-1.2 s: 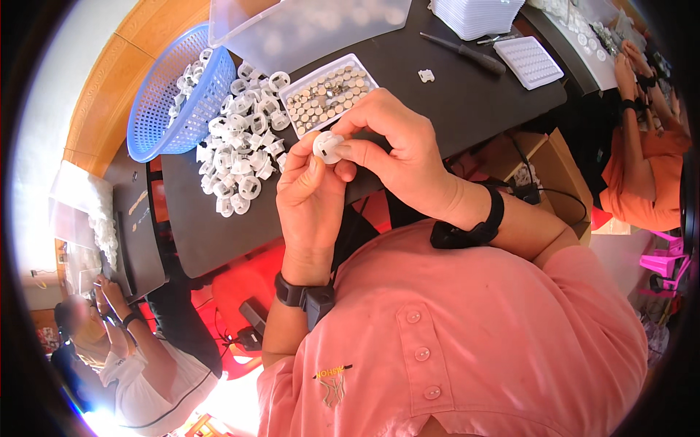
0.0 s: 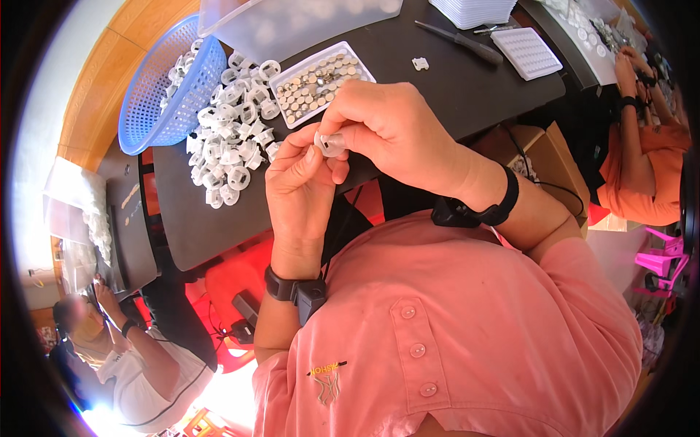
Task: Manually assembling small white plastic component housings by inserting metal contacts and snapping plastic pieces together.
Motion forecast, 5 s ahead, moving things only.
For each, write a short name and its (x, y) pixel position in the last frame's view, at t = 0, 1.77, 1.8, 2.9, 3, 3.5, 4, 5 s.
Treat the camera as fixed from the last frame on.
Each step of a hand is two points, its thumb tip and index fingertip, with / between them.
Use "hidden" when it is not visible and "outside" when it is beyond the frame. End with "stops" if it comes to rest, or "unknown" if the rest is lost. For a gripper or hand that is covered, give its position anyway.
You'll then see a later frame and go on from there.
left hand: (310, 147)/(319, 124) (305, 141)/(322, 123) (305, 141)/(320, 123) (265, 167)/(290, 137) (256, 162)/(286, 134) (262, 167)/(292, 143) (248, 155)/(281, 133) (303, 146)/(323, 110)
right hand: (339, 133)/(335, 133) (331, 138)/(326, 128) (328, 141)/(323, 131) (227, 119)/(228, 108) (230, 107)/(231, 99) (224, 121)/(225, 113) (227, 115)/(229, 110) (339, 148)/(336, 118)

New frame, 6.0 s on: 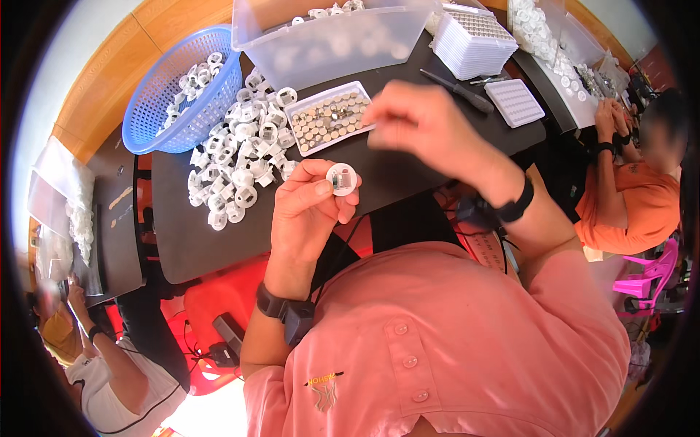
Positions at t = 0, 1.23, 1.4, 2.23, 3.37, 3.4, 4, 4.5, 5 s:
round white plastic housing: (341, 179) (336, 168) (327, 156) (325, 166) (326, 171) (328, 171) (324, 176) stops
silver button cell: hidden (352, 147) (332, 224) (330, 168) (326, 173) stops
left hand: (325, 184)/(331, 169) (318, 173)/(331, 154) (307, 163)/(317, 143) (308, 173)/(313, 151) (311, 175)/(319, 157) (311, 175)/(320, 157) (306, 182)/(316, 162) stops
right hand: (377, 137)/(374, 126) (359, 145)/(363, 136) (345, 215)/(346, 209) (351, 165)/(351, 165) (355, 181)/(343, 170) (357, 180)/(344, 169) (377, 106)/(365, 105) (375, 107)/(369, 107) (372, 103)/(368, 101)

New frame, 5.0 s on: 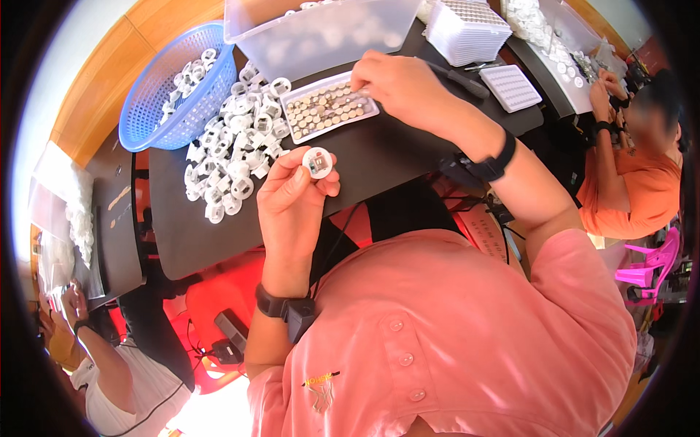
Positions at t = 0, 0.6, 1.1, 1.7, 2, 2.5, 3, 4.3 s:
round white plastic housing: (317, 163) (292, 153) (298, 153) (311, 155) stops
silver button cell: (318, 164) (293, 154) (299, 154) hidden hidden hidden hidden hidden
left hand: (298, 169)/(308, 150) (270, 162)/(286, 140) (277, 163)/(293, 139) (295, 163)/(301, 141) (295, 161)/(302, 141) stops
right hand: (364, 91)/(361, 90) (307, 228)/(305, 226) (319, 229)/(312, 228) (325, 145)/(319, 141) (326, 145)/(324, 149) (319, 151)/(319, 148) (315, 151)/(315, 150) (316, 145)/(314, 151)

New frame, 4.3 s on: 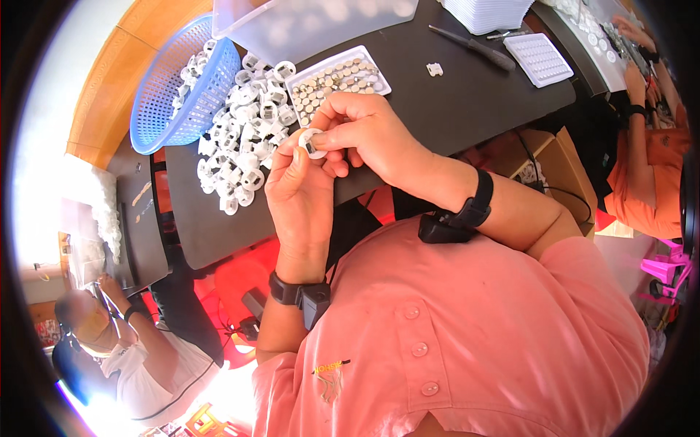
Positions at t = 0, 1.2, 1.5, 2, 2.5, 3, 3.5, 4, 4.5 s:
round white plastic housing: (313, 143) (319, 145) (323, 143) (328, 148) (327, 149) (326, 149) (317, 147) stops
small white plastic cover: (434, 69) (434, 69) (434, 69) (434, 69) (434, 69) (438, 79) (447, 127) (318, 151) (315, 147)
left hand: (297, 148)/(311, 129) (309, 157)/(309, 126) (325, 156)/(319, 123) (338, 157)/(331, 128) (319, 159)/(317, 131) (311, 159)/(319, 130) (299, 159)/(312, 128) (295, 164)/(305, 134) (297, 154)/(308, 130)
right hand: (319, 133)/(319, 138) (333, 144)/(330, 137) (340, 143)/(338, 137) (347, 142)/(344, 139) (380, 115)/(379, 110) (454, 83)/(452, 81) (461, 155)/(459, 133) (326, 146)/(326, 144) (318, 144)/(327, 146)

